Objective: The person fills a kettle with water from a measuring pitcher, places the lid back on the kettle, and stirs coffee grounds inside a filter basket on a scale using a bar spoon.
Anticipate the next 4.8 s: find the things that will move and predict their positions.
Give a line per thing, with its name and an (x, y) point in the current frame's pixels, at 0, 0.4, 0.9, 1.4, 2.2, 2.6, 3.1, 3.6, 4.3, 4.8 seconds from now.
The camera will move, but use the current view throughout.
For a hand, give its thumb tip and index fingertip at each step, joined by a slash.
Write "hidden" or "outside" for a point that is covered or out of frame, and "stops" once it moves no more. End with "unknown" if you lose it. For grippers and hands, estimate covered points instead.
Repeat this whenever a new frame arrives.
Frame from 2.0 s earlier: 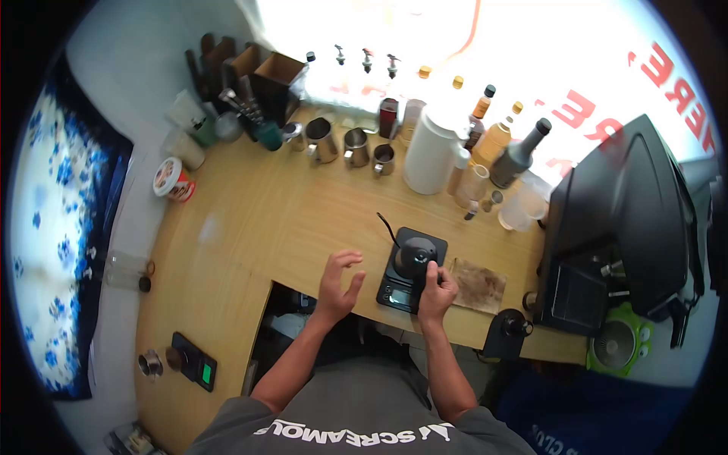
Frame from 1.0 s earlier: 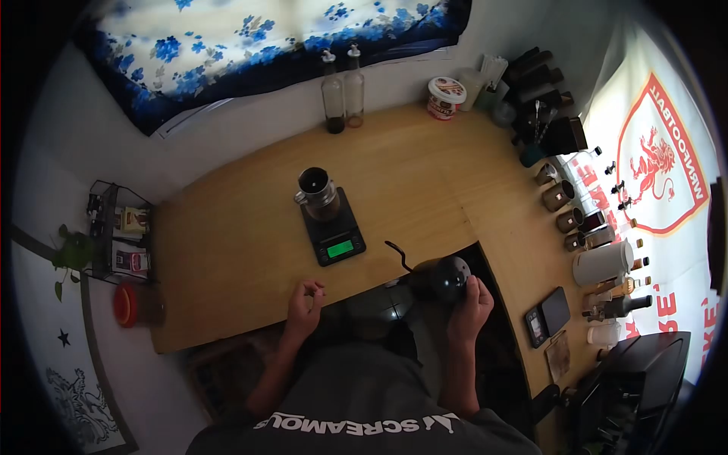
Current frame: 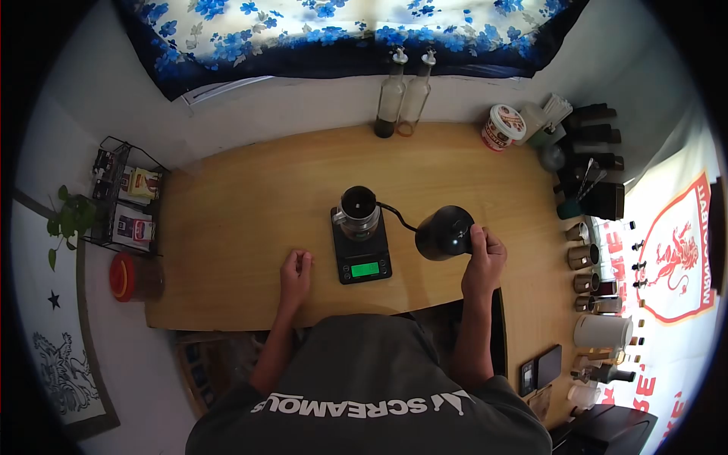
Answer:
black gooseneck kettle: (445, 233) (438, 218) (437, 216) (445, 217) stops
left hand: (307, 255)/(309, 258) (305, 240)/(310, 244) (304, 233)/(309, 237) (306, 216)/(311, 217) (319, 218)/(321, 218) (333, 220)/(331, 221) (338, 223)/(332, 225) (338, 225)/(332, 225) stops
right hand: (476, 225)/(474, 250) (459, 208)/(468, 231) (458, 206)/(467, 227) (466, 205)/(475, 227) stops

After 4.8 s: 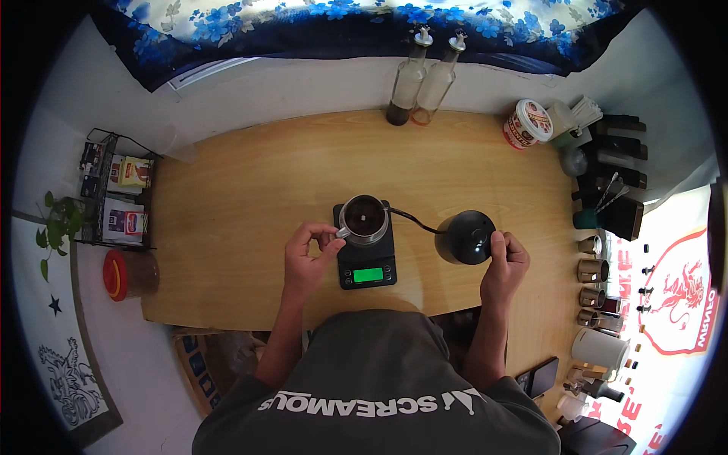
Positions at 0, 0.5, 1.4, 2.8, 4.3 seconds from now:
black gooseneck kettle: (465, 238) (466, 240) (466, 243) (461, 237) (447, 244)

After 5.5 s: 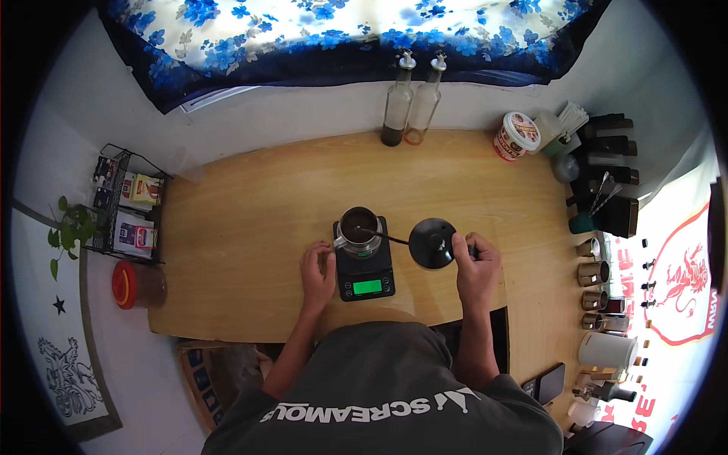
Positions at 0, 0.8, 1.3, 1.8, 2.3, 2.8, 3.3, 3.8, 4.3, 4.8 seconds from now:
black gooseneck kettle: (433, 243) (443, 236) (444, 244) (450, 239) (457, 239) (458, 244) (452, 248) (446, 247) stops
right hand: (455, 234)/(466, 260) (465, 228)/(474, 256) (466, 234)/(476, 261) (475, 231)/(479, 256) (479, 229)/(488, 258) (480, 235)/(489, 263) (472, 239)/(485, 265) (466, 238)/(479, 262) stops

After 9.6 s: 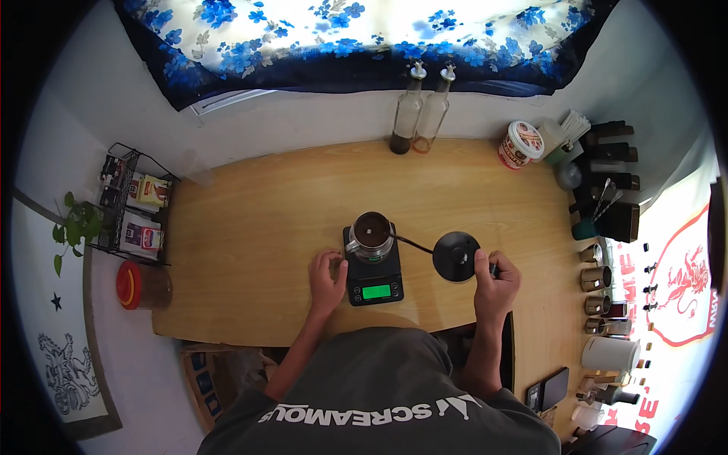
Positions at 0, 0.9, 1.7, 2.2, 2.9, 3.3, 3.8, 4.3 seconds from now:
black gooseneck kettle: (456, 257) (445, 251) (452, 259) (456, 273) (442, 305) (444, 295) (453, 269) (444, 252)
left hand: (345, 263)/(339, 258) (373, 256)/(358, 233) (380, 258)/(362, 229) (326, 285)/(320, 276) (321, 283)/(318, 283) (320, 280)/(317, 279) (318, 276)/(315, 277) (311, 276)/(311, 279)
right hand: (478, 249)/(487, 276) (476, 251)/(461, 260) (483, 260)/(470, 275) (489, 275)/(474, 288) (470, 309)/(454, 320) (470, 298)/(456, 315) (472, 268)/(466, 287) (461, 251)/(461, 270)

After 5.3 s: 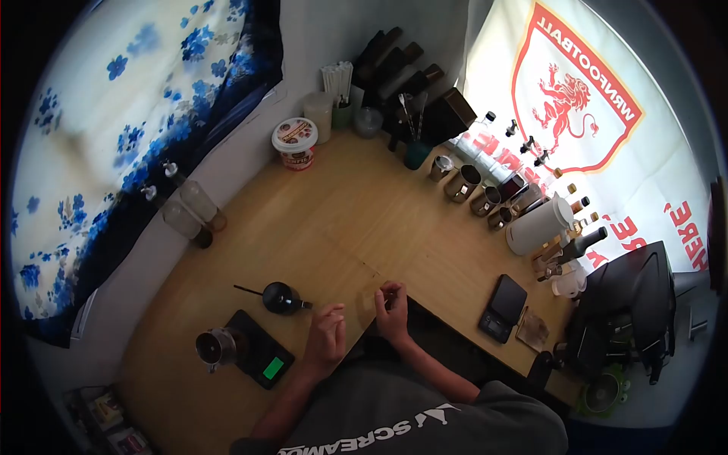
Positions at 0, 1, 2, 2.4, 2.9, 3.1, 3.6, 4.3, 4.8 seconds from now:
twisted metal bar spoon: hidden (424, 108) (459, 150) (466, 151) (478, 181) (433, 202) (322, 245) (208, 350) (212, 332)
left hand: (342, 322)/(339, 315) (393, 219)/(380, 205) (388, 212)/(374, 202) (387, 211)/(373, 203) (385, 209)/(373, 203) (391, 224)/(385, 219) (295, 357)/(291, 361) (210, 365)/(214, 367) (210, 363)/(220, 372)
right hand: (377, 291)/(384, 287) (416, 114)/(426, 113) (450, 139)/(450, 137) (469, 153)/(467, 151) (495, 188)/(484, 186) (468, 207)/(459, 208) (376, 214)/(359, 224) (215, 346)/(213, 347) (210, 327)/(214, 331)

